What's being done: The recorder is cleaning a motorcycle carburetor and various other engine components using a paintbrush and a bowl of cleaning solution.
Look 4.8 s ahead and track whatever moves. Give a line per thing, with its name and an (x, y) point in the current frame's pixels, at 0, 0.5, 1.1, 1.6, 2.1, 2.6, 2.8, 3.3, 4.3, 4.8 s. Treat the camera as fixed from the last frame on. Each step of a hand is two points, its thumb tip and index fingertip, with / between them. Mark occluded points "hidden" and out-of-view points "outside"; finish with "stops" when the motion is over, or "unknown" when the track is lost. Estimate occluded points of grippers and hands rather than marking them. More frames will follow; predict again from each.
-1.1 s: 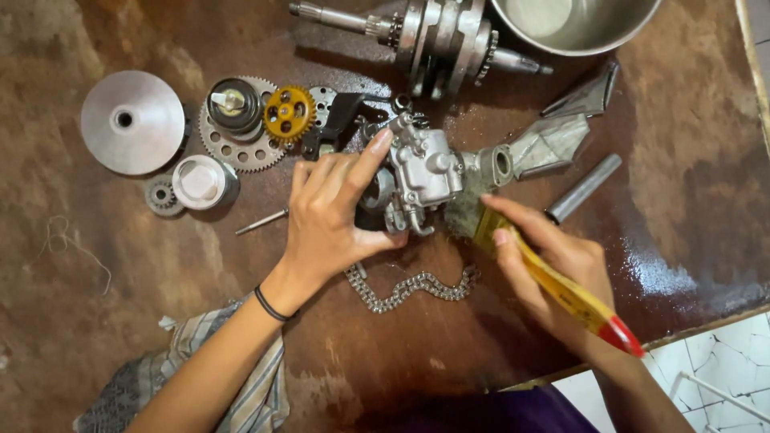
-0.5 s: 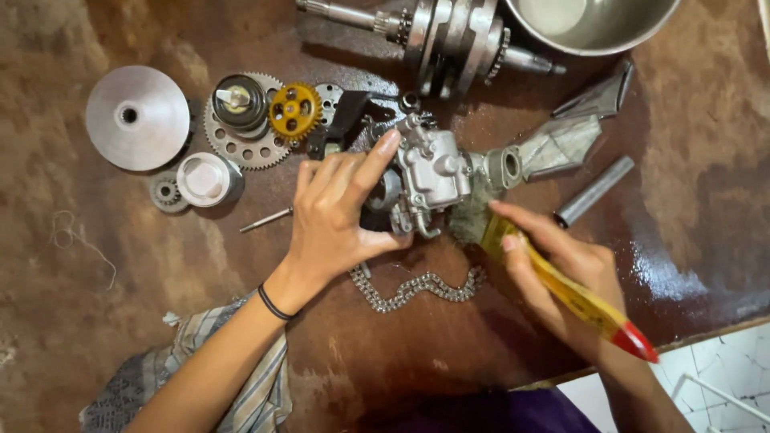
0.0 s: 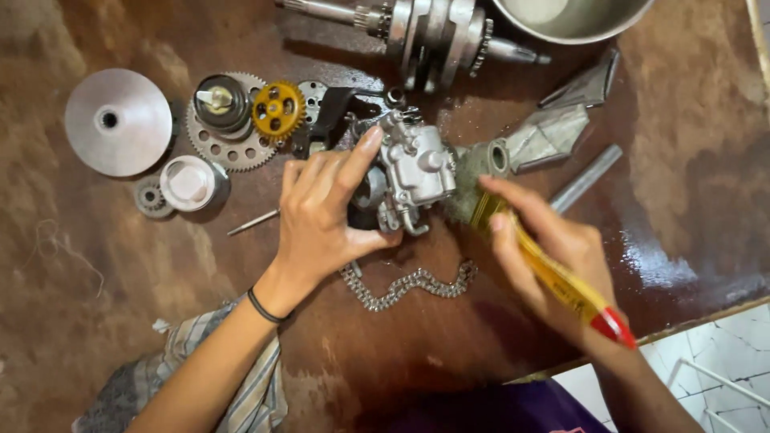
yellow paintbrush with red tip: (541, 262) (580, 268) (624, 109) (617, 135) (610, 123) (616, 126) (618, 125) (581, 122) (584, 155) (571, 200)
left hand: (409, 239)/(371, 137) (406, 243)/(365, 138) (407, 241)/(369, 136) (408, 238)/(365, 136) (404, 241)/(364, 136) (401, 236)/(364, 138) (400, 235)/(366, 138) (402, 235)/(366, 139) (410, 239)/(364, 141) (402, 242)/(407, 149)
right hand: (494, 231)/(485, 195) (521, 241)/(508, 203) (563, 118)/(553, 117) (578, 114)/(569, 129) (568, 108)/(568, 114) (562, 121)/(560, 135) (567, 113)/(562, 125) (511, 120)/(516, 101) (533, 156)/(524, 162) (486, 174)/(491, 165)

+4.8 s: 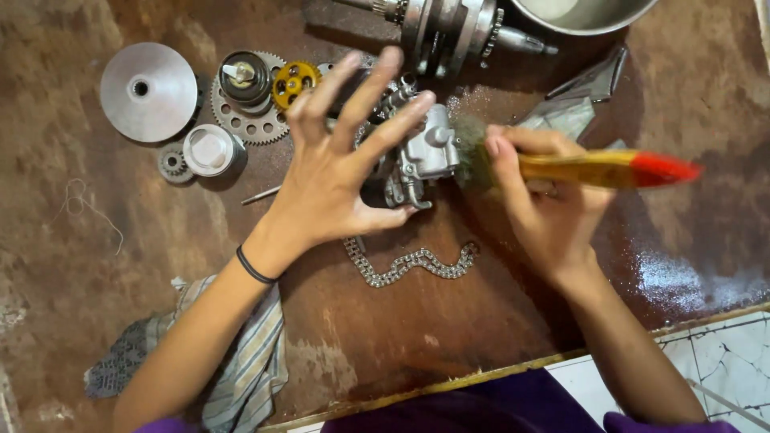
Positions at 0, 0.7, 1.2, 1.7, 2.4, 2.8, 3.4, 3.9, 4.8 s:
yellow paintbrush with red tip: (577, 168) (595, 193) (552, 215) (499, 248) (509, 228) (497, 245) (451, 259) (445, 258) (464, 255)
silver metal carburetor: (421, 149) (419, 139) (425, 115) (429, 120) (429, 118) (426, 120) (419, 114) (419, 116) (419, 109)
left hand: (414, 211)/(425, 109) (440, 186)/(425, 91) (449, 112)/(428, 56) (442, 95)/(430, 51) (409, 67)/(429, 49) (407, 64)/(425, 51) (411, 63)/(425, 49) (412, 61)/(428, 47) (397, 58)/(422, 46)
right hand: (498, 143)/(503, 134) (515, 158)/(522, 156) (497, 176)/(511, 156) (450, 211)/(453, 190) (446, 199)/(452, 178) (449, 212)/(449, 190) (411, 220)/(402, 201) (405, 217)/(396, 198) (419, 212)/(411, 193)

